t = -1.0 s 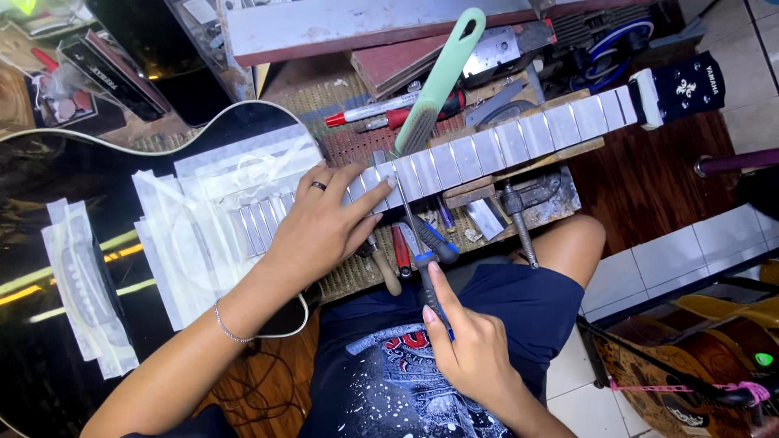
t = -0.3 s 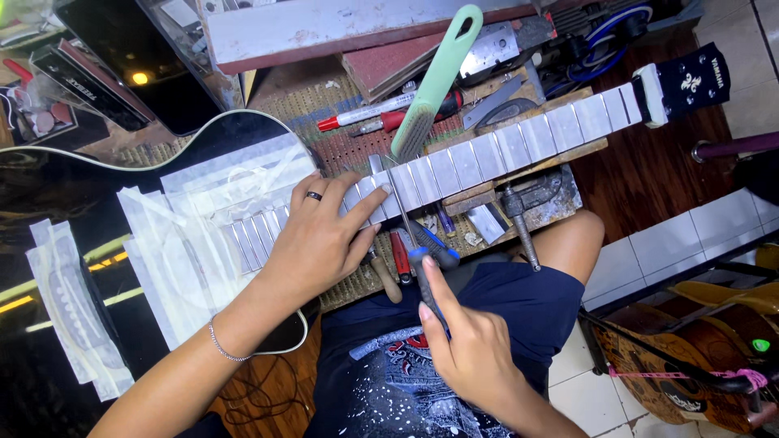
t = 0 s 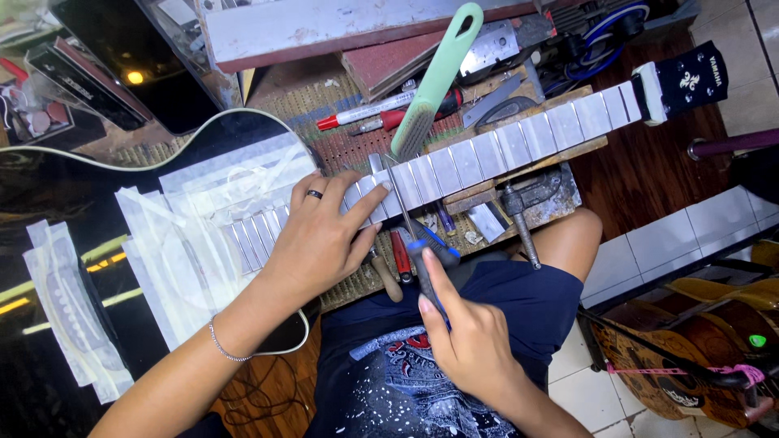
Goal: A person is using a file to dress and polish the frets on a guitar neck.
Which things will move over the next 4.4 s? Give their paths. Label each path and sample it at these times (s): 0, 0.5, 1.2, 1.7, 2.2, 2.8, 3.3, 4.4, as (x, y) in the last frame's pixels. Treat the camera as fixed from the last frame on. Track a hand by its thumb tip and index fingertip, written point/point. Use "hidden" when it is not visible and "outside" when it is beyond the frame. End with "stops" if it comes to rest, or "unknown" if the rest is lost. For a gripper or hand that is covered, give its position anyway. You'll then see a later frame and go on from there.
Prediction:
fret file with blue and grey handle: (415, 246) (430, 266) (432, 270) (440, 281) (442, 268) (436, 284) (427, 267) (436, 264)
left hand: (377, 222)/(383, 186) (372, 225)/(387, 193) (373, 225)/(387, 194) (365, 238)/(393, 214) (372, 230)/(392, 211) stops
right hand: (426, 304)/(428, 255) (448, 321)/(445, 273) (449, 324)/(447, 275) (466, 331)/(458, 285) (470, 315)/(458, 271) (452, 334)/(444, 288) (442, 320)/(435, 273) (447, 320)/(446, 277)

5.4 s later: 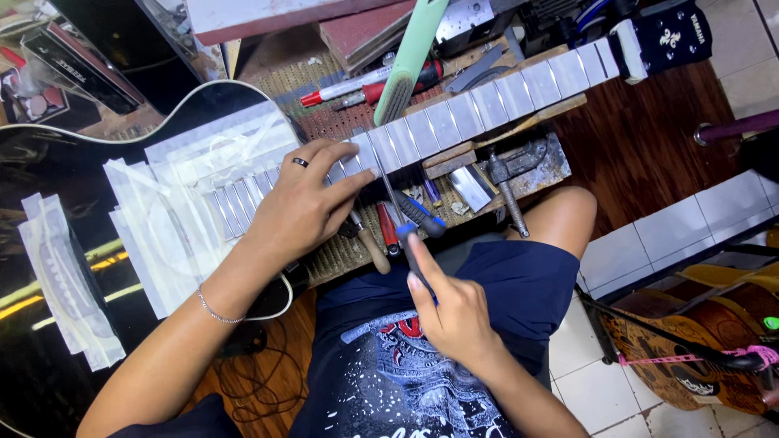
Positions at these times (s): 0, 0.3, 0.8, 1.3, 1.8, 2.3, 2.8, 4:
fret file with blue and grey handle: (405, 229) (423, 239) (418, 247) (438, 237) (411, 254) (404, 255) (392, 225) (406, 257)
left hand: (355, 192)/(370, 172) (354, 192)/(371, 173) (355, 192)/(371, 172) (358, 193)/(356, 140) (359, 191)/(354, 177) stops
right hand: (414, 280)/(416, 238) (440, 289)/(439, 245) (434, 301)/(430, 255) (470, 283)/(456, 238) (432, 303)/(424, 257) (420, 307)/(417, 262) (407, 278)/(404, 232) (423, 307)/(420, 262)

